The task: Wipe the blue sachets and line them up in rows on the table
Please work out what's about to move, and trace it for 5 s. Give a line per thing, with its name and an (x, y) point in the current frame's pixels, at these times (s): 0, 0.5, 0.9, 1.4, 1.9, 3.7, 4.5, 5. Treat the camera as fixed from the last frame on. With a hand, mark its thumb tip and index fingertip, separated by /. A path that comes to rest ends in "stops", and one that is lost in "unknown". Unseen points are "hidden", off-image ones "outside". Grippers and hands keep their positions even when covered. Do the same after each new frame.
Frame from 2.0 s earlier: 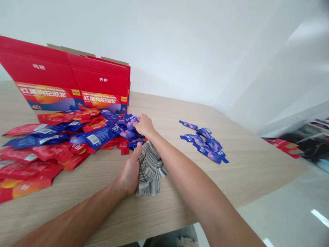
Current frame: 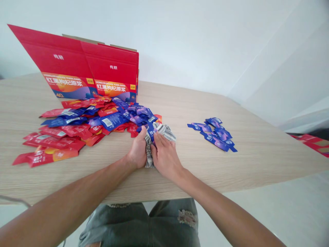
grey striped cloth: (157, 141) (153, 149) (155, 143) (157, 142) (155, 147) (158, 145) (155, 151) (158, 147)
blue sachet: (152, 130) (159, 133) (153, 132) (156, 147) hidden hidden hidden hidden
blue sachet: (199, 128) (199, 128) (199, 128) (199, 128) (199, 128) (178, 126) (158, 133) (164, 128)
right hand: (152, 145)/(150, 134) (166, 133)/(163, 123) (150, 144)/(150, 128) (156, 158)/(145, 140) unknown

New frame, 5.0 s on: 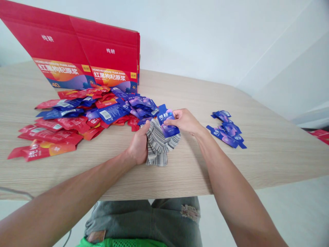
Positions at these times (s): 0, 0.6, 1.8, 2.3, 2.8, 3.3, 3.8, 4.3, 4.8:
blue sachet: (168, 122) (162, 132) (164, 132) (164, 128) (176, 113) (156, 89) (131, 95) hidden hidden
right hand: (162, 123)/(174, 122) (154, 130)/(160, 122) (147, 127)/(154, 125) (153, 132)/(158, 120) (166, 117)/(176, 110) (156, 89)/(164, 91) (135, 97)/(136, 95) (198, 127)/(203, 119) (201, 141)/(214, 128)

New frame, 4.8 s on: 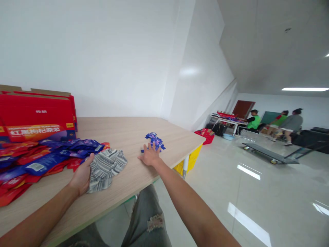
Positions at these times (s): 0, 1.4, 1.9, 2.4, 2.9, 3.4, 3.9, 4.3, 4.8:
grey striped cloth: (105, 168) (109, 168) (103, 178) (108, 181) (114, 175) (115, 165) (107, 176) (110, 173) (110, 173)
blue sachet: hidden (129, 145) (104, 166) (109, 166) (116, 158) (101, 156) (102, 152) (108, 151) (107, 152)
left hand: (98, 156)/(108, 151) (96, 156)/(110, 154) (91, 160)/(104, 156) (98, 160)/(108, 154) (103, 158)/(117, 154) (93, 162)/(109, 158) (96, 158)/(111, 152) (95, 158)/(114, 149) (97, 156)/(113, 153)
right hand: (138, 157)/(144, 146) (128, 142)/(129, 146) (93, 158)/(92, 152) (97, 152)/(100, 155) (111, 141)/(115, 146) (82, 166)/(94, 172) (101, 137)/(106, 151) (114, 132)/(114, 145) (103, 152)/(110, 153)

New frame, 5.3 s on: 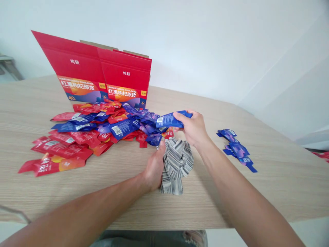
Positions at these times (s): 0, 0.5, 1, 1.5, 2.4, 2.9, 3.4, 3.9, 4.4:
grey striped cloth: (175, 163) (170, 171) (175, 163) (176, 164) (171, 170) (171, 170) (171, 169) (172, 162) (169, 171)
blue sachet: (172, 120) (142, 112) (139, 118) stops
blue sachet: (247, 163) (247, 163) (247, 163) (236, 151) (176, 154) (176, 151) (177, 150) (186, 140) (171, 148)
left hand: (164, 141)/(178, 141) (164, 141)/(176, 142) (168, 142)/(180, 143) (168, 142)/(180, 144) (160, 139)/(175, 139) (160, 140)/(176, 140) (162, 138)/(178, 138) (160, 139)/(178, 138) (156, 138)/(173, 137)
right hand: (172, 113)/(178, 115) (140, 110)/(146, 105) (185, 125)/(189, 119) (230, 146)/(234, 147) (165, 146)/(165, 133) (166, 156)/(174, 148) (167, 152)/(175, 141) (177, 136)/(187, 133) (163, 137)/(168, 147)

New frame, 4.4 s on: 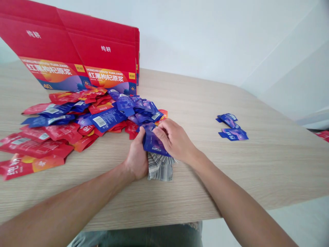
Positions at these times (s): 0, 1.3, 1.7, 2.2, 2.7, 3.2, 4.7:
grey striped cloth: (161, 163) (161, 163) (162, 158) (165, 151) (166, 152) (166, 153) (169, 155)
blue sachet: (156, 141) (159, 138) (166, 132) (183, 126) (192, 126) (201, 125) (118, 104)
left hand: (146, 128)/(165, 125) (161, 140)/(167, 133) (163, 146)/(168, 136) (162, 147)/(172, 131) (162, 145)/(174, 133) (165, 146)/(172, 132) (167, 148)/(171, 133)
right hand: (151, 128)/(159, 138) (158, 122)/(161, 129) (168, 116)/(170, 124) (189, 110)/(186, 121) unknown

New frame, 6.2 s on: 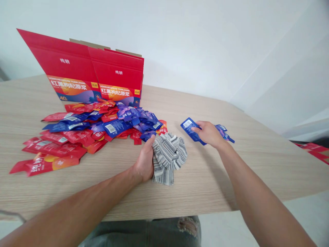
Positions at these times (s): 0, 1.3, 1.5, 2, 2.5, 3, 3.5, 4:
grey striped cloth: (168, 156) (165, 163) (165, 162) (166, 158) (167, 156) (167, 155) (168, 155) (164, 163)
blue sachet: (193, 130) (180, 143) (182, 143) (172, 133) (173, 138) (183, 141) (191, 143) (165, 149)
left hand: (156, 135)/(173, 136) (157, 134)/(166, 132) (159, 135)/(168, 135) (166, 144)/(169, 137) (168, 144)/(168, 136) (167, 144)/(169, 137) (165, 142)/(170, 138) (155, 134)/(166, 132)
right hand: (191, 130)/(190, 131) (153, 138)/(156, 124) (156, 135)/(159, 122) (165, 131)/(165, 124) (166, 144)/(165, 131) (176, 135)/(173, 132) (190, 128)/(186, 126) (158, 136)/(155, 129)

